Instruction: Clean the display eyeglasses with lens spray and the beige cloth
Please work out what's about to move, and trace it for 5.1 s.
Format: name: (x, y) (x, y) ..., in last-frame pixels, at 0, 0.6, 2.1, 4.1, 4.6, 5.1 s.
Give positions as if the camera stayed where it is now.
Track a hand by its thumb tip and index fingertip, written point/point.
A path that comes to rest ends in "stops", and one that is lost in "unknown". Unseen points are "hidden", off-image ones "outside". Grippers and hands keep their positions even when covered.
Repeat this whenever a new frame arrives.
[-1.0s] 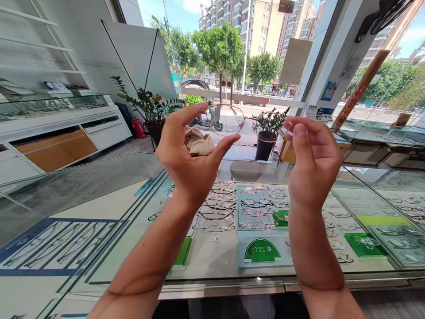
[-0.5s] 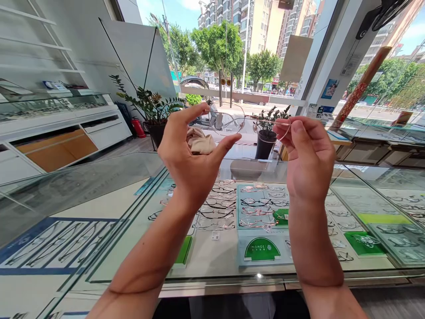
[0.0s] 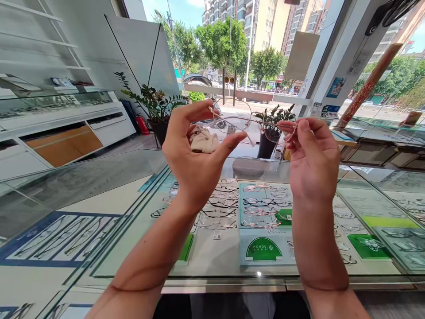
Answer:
thin metal eyeglasses with pink temple tips: (252, 120) (254, 130) (279, 128) hidden hidden hidden
beige cleaning cloth: (203, 141) (208, 145) (230, 183) hidden hidden hidden
left hand: (246, 135)/(210, 104) (256, 134)/(209, 111) (254, 121)/(255, 137) (230, 172)/(223, 178) (230, 174)/(223, 181) (240, 182)/(234, 187)
right hand: (301, 120)/(294, 122) (296, 123)/(285, 121) (260, 144)/(264, 139) (263, 191)/(261, 195) (261, 188)/(259, 194) (257, 178)/(251, 172)

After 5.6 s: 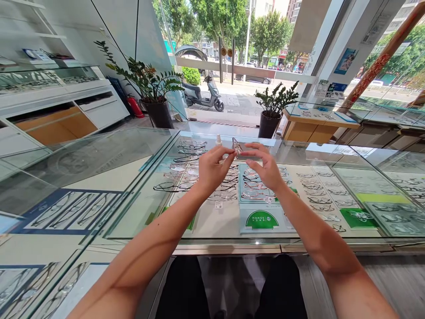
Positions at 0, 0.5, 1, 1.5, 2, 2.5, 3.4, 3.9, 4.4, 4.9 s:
round thin wire-frame eyeglasses: (238, 149) (246, 158) (252, 160) (253, 157) (258, 152) (267, 142) (273, 139) stops
left hand: (235, 152)/(234, 155) (239, 161)/(243, 160) (227, 145)/(227, 145) (227, 141)/(225, 144) (242, 165)/(246, 158) (243, 162)/(240, 162) (217, 159)/(223, 147) (218, 155)/(223, 144) (218, 154)/(222, 140) (216, 146)/(221, 129)
right hand: (245, 158)/(241, 156) (247, 157)/(247, 160) (250, 158)/(254, 162) (253, 157)/(260, 159) (258, 152)/(262, 155) (268, 145)/(269, 146) (277, 140)/(277, 141) (274, 139)/(275, 141) stops

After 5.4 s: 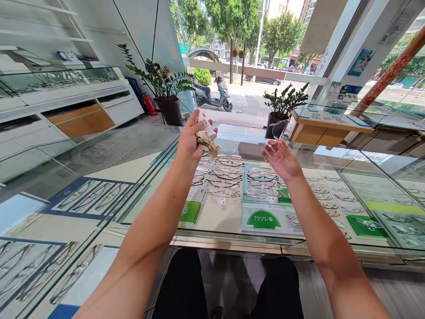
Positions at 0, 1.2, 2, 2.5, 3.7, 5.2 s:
round thin wire-frame eyeglasses: (277, 137) (251, 150) (253, 149) (258, 150) (262, 148) (268, 144)
beige cleaning cloth: (209, 144) hidden hidden hidden hidden (236, 169)
small white lens spray bottle: (205, 125) (228, 147) (237, 158) (186, 121) (175, 148) (175, 148)
left hand: (204, 122)/(196, 105) (235, 142)/(230, 156) (248, 159)/(234, 165) (196, 121)/(186, 128) (181, 125)/(164, 119) (245, 156)/(236, 157)
right hand: (279, 142)/(279, 143) (252, 159)/(253, 162) (256, 154)/(257, 157) (263, 150)/(262, 152) (265, 148)/(265, 150) (269, 149)/(270, 152)

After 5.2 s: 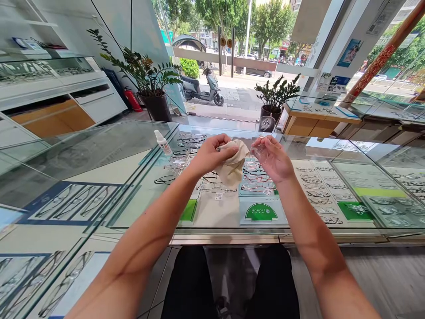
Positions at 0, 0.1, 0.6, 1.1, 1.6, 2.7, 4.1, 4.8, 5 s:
round thin wire-frame eyeglasses: (264, 136) (263, 139) (258, 136) (256, 137) (256, 137) (255, 139) (253, 141) (253, 139) (253, 137)
beige cleaning cloth: (232, 163) (229, 163) (232, 164) (235, 164) (234, 159) (248, 164) (246, 163) (248, 163) (242, 151)
left hand: (240, 150)/(230, 151) (241, 152)/(232, 151) (240, 154)/(231, 153) (241, 152)/(235, 153) (233, 138)/(225, 145) (256, 162)/(244, 148) (257, 163)/(253, 162) (249, 149)/(249, 163) (236, 138)/(245, 147)
right hand: (265, 141)/(265, 144) (267, 141)/(267, 145) (261, 143)/(260, 146) (257, 146)/(257, 149) (256, 144)/(255, 147) (255, 144)/(254, 147) (254, 145)/(254, 149) (257, 142)/(255, 149) (257, 142)/(257, 148)

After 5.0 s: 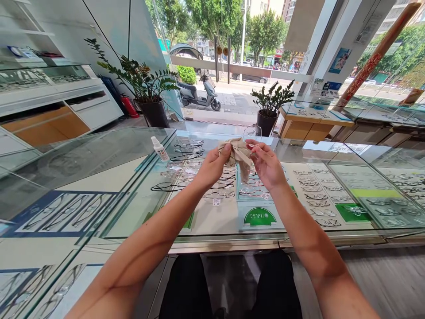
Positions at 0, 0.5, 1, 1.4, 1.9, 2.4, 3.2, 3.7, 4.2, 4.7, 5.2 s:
round thin wire-frame eyeglasses: (250, 142) (237, 148) (235, 150) (239, 151) (234, 159) (237, 154) (235, 154) (246, 154) (244, 136) (255, 142) (252, 138)
beige cleaning cloth: (239, 156) (230, 156) (229, 164) (234, 158) (229, 169) (232, 165) (227, 169) (218, 150) (124, 166) (117, 184) (112, 197)
left hand: (233, 144)/(242, 152) (234, 145)/(235, 156) (241, 152)/(235, 156) (237, 152)/(236, 152) (234, 145)/(232, 159) (243, 160)/(236, 155) (241, 153)/(230, 158) (206, 130)/(207, 131) (135, 146)/(111, 132) unknown
right hand: (254, 147)/(254, 153) (242, 158)/(243, 165) (239, 161)/(239, 170) (243, 157)/(243, 166) (236, 165)/(237, 171) (241, 162)/(240, 168) (237, 167)/(235, 170) (255, 154)/(252, 158) (253, 142)/(251, 150) (254, 139)/(256, 146) (254, 135)/(258, 145)

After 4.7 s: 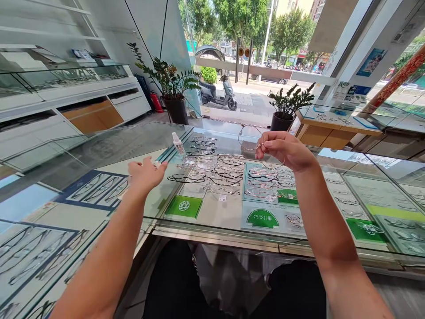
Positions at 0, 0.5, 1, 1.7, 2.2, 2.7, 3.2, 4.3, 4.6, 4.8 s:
round thin wire-frame eyeglasses: (262, 149) (258, 146) (276, 140) (255, 98) (256, 100) (257, 97) (257, 99) (262, 99) stops
beige cleaning cloth: (143, 173) (138, 184) stops
right hand: (261, 146)/(263, 153) (260, 144)/(263, 153) (279, 137)/(282, 148) (281, 121)/(294, 95) (270, 120)/(287, 98) (272, 116)/(291, 96) (277, 116)/(291, 97) (278, 119)/(292, 100) (281, 116)/(297, 96) (279, 114)/(297, 90)

